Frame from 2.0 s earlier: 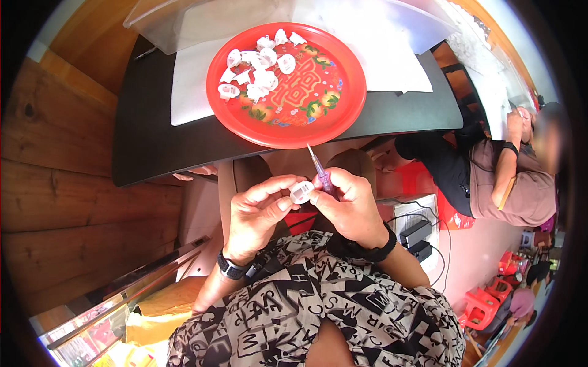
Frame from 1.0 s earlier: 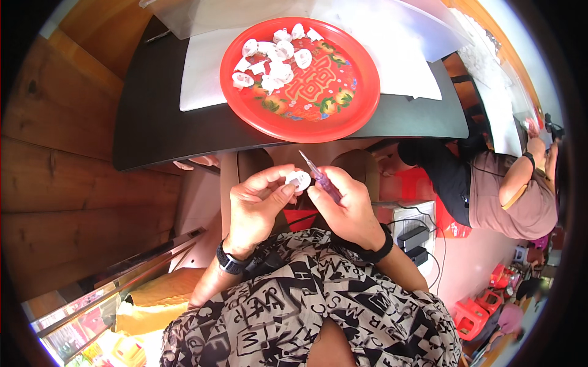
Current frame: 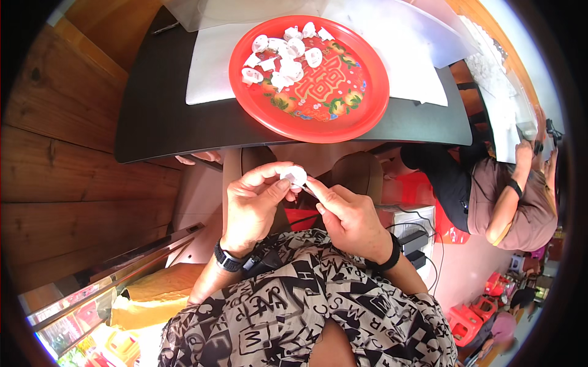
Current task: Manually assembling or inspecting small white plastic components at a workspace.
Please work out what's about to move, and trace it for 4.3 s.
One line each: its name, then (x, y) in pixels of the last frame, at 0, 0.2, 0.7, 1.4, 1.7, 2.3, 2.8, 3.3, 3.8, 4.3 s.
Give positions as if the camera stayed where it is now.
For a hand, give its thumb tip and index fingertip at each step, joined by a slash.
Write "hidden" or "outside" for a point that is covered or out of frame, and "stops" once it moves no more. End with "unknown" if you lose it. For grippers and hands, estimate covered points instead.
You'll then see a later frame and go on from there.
purple-handled craft knife: (311, 192) (311, 192) (316, 191) (318, 190) (317, 189) (309, 184) (303, 177) (314, 190) (304, 186) (304, 178)
left hand: (285, 182)/(293, 165) (287, 181)/(294, 166) (289, 182)/(295, 166) (289, 178)/(293, 163) (289, 181)/(293, 164) (295, 186)/(299, 170) (292, 181)/(294, 167) (294, 182)/(293, 163) stops

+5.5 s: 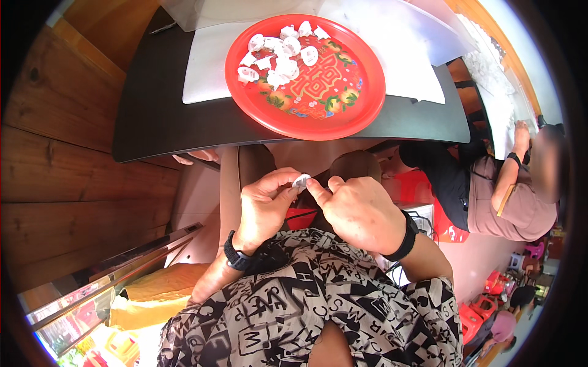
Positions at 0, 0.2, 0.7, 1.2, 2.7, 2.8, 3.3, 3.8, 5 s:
purple-handled craft knife: (304, 180) (305, 181) (307, 177) (302, 175) (332, 185) (324, 182) (414, 15) (306, 46) (333, 173)
small white plastic component: (300, 182) (296, 175) (291, 169) (293, 171) (302, 179) (310, 183) outside hidden hidden
small white plastic component: (309, 55) (309, 55) (309, 55) (309, 55) (309, 55) (309, 55) (309, 55) (310, 59) (316, 182)
left hand: (297, 187)/(302, 176) (292, 183)/(295, 168) (288, 175)/(289, 157) (291, 181)/(293, 162) (294, 186)/(299, 168) (301, 192)/(307, 172) (285, 177)/(279, 146) (285, 176)/(277, 143) (309, 192)/(314, 169)
right hand: (340, 208)/(317, 178) (341, 203)/(321, 175) (330, 212)/(317, 174) (327, 210)/(313, 172) (325, 197)/(331, 189) (321, 194)/(330, 192) (403, 13)/(399, 19) (321, 60)/(323, 53) (329, 188)/(336, 189)

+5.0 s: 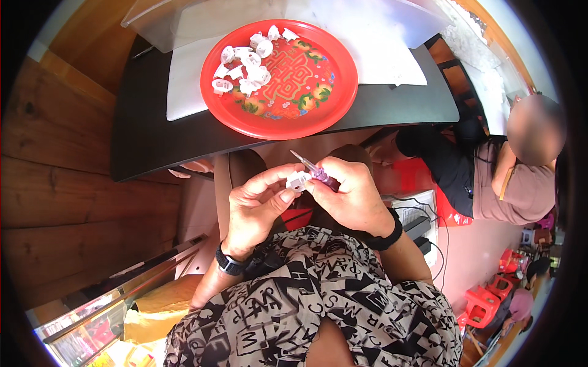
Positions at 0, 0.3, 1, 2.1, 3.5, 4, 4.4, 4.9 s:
purple-handled craft knife: (315, 171) (311, 177) (298, 186) (305, 173) (289, 170) (294, 166) (303, 168) (305, 178)
small white plastic component: (298, 181) (287, 182) (277, 172) (280, 161) (279, 166) (279, 163) (283, 159) (284, 168)
left hand: (292, 192)/(294, 168) (284, 190)/(284, 169) (274, 180)/(276, 163) (274, 168)/(278, 153) (276, 175)/(276, 161) (278, 171)/(279, 156) (281, 169)/(279, 153) (281, 177)/(281, 163)
right hand: (312, 186)/(320, 186) (307, 188)/(305, 179) (312, 201)/(298, 175) (319, 188)/(300, 160) (316, 201)/(298, 165) (317, 183)/(297, 159) (319, 181)/(300, 159) (319, 190)/(298, 169)

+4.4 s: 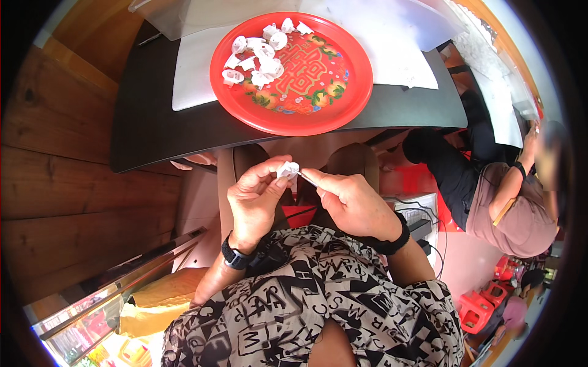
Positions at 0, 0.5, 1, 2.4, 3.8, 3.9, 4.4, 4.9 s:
purple-handled craft knife: (309, 180) (310, 190) (299, 179) (295, 183) (299, 185) (298, 183) (301, 180) (296, 176)
right hand: (324, 194)/(306, 170) (323, 203)/(303, 180) (323, 206)/(308, 175) (317, 213)/(308, 177) (330, 210)/(310, 179) (328, 210)/(312, 179) (323, 207)/(312, 176) (320, 206)/(309, 174)

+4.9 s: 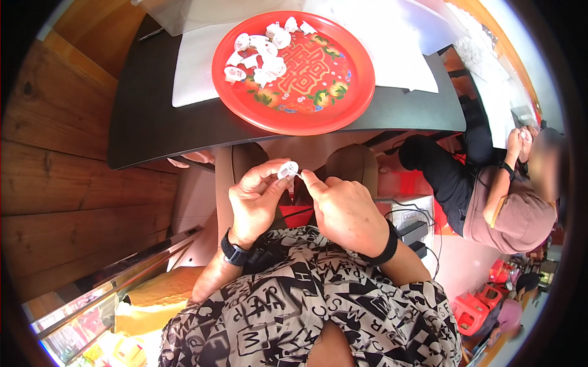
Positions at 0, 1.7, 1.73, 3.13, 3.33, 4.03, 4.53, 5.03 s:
purple-handled craft knife: (299, 175) (332, 137) (344, 108) (300, 158) (312, 153) (323, 167) (319, 168) (304, 177)
small white plastic component: (288, 171) (311, 143) (326, 113) hidden hidden hidden hidden hidden
small white plastic component: (271, 64) (271, 64) (271, 64) (285, 183) (285, 177) (300, 173) (293, 166) (285, 163)
left hand: (286, 181)/(285, 166) (275, 186)/(273, 159) (273, 186)/(271, 159) (279, 186)/(279, 161) (281, 180)/(287, 170) (293, 176)/(296, 160) (288, 173)/(287, 154) (283, 171)/(282, 153)
right hand: (322, 205)/(312, 174) (328, 140)/(334, 142) (344, 107)/(347, 114) (295, 173)/(290, 184) (302, 171)/(302, 178) (310, 179)/(311, 173) (315, 176)/(311, 158) (317, 192)/(306, 168)

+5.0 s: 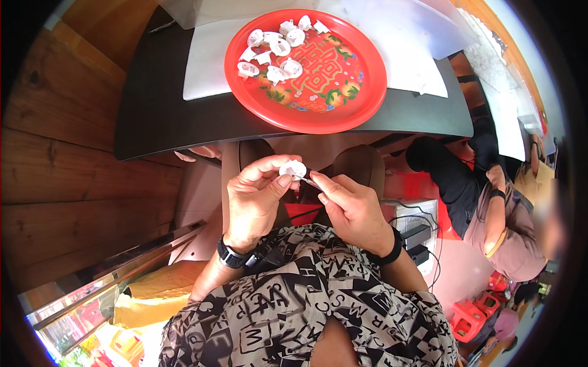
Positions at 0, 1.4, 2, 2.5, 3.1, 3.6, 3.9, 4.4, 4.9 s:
purple-handled craft knife: (311, 183) (311, 175) (308, 175) (303, 175) (311, 182) (309, 185) (305, 183) stops
right hand: (324, 199)/(314, 174) (330, 204)/(321, 170) (334, 209)/(322, 170) (329, 207)/(321, 172) (322, 200)/(310, 174) (316, 204)/(307, 177) (313, 202)/(305, 172) (323, 202)/(316, 178) (336, 204)/(317, 173)

